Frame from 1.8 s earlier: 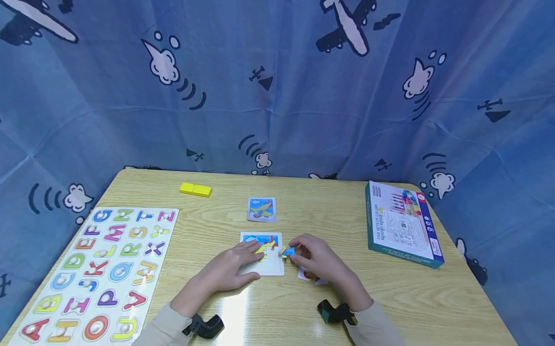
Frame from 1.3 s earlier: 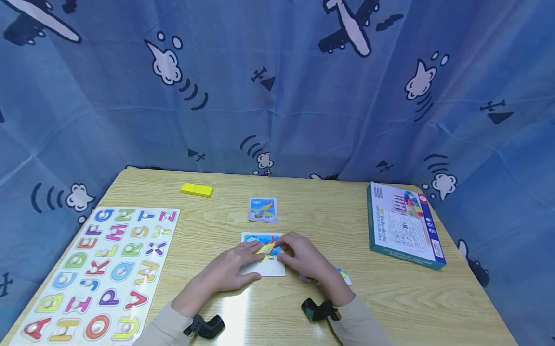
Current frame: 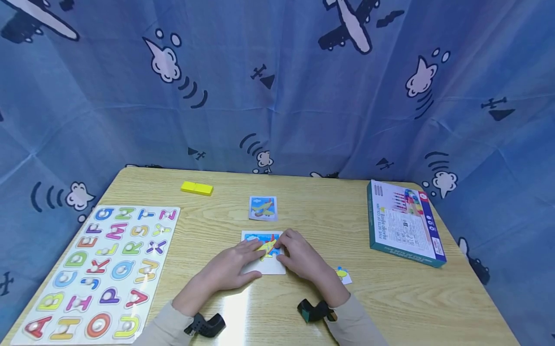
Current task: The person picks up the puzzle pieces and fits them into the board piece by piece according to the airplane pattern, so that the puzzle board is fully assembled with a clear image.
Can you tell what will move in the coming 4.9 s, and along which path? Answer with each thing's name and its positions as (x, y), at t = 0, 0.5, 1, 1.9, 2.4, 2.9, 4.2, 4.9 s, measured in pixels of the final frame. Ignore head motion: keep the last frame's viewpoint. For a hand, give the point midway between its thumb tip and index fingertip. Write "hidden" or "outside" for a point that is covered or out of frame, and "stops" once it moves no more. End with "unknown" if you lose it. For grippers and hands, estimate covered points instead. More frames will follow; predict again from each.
white corner puzzle piece with red mark: hidden hidden hidden (307, 272) (306, 271) (302, 268) (248, 264) (249, 264)
right hand: (285, 251) (285, 252) (292, 251) (317, 270) (316, 272) (312, 268) (260, 262) (260, 263)

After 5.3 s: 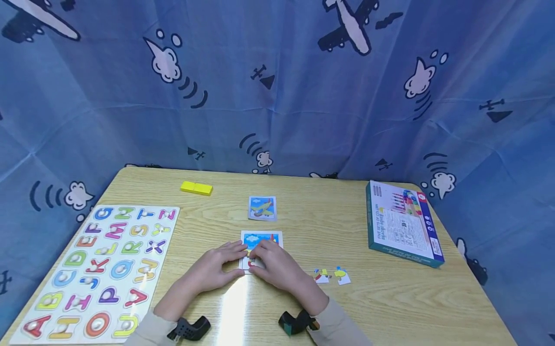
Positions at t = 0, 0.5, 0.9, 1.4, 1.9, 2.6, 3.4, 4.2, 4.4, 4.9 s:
red, yellow and white puzzle piece: (322, 275) (322, 275) (322, 275) (322, 275) (322, 275) (322, 275) (320, 273) (300, 264) (290, 262) (265, 261)
right hand: (259, 263) (256, 263) (259, 263) (265, 257) (294, 256) (328, 271) (330, 272) (311, 262) (300, 260) (276, 261)

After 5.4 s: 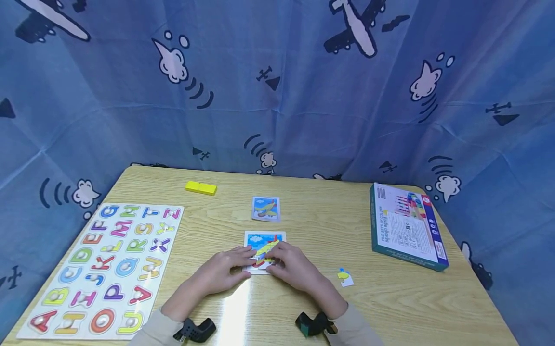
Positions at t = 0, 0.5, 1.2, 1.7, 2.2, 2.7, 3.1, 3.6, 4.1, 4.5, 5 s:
white corner puzzle piece with yellow wingtip: (345, 278) (345, 278) (345, 278) (345, 278) (345, 278) (345, 278) (345, 278) (345, 277) (345, 278) (337, 274) (305, 266)
left hand: (264, 266) (264, 267) (265, 267) (264, 267) (276, 270) (276, 270) unknown
right hand: (274, 263) (274, 262) (276, 261) (279, 262) (279, 262) (295, 260) (328, 263) (352, 275) (354, 278) (345, 274) (315, 267)

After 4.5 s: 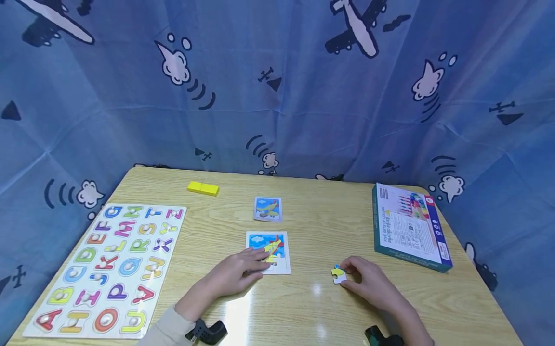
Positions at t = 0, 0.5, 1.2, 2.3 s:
white corner puzzle piece with yellow wingtip: (339, 275) (307, 267) (280, 263) (279, 264)
right hand: (348, 275) (317, 267) (290, 261) (289, 261)

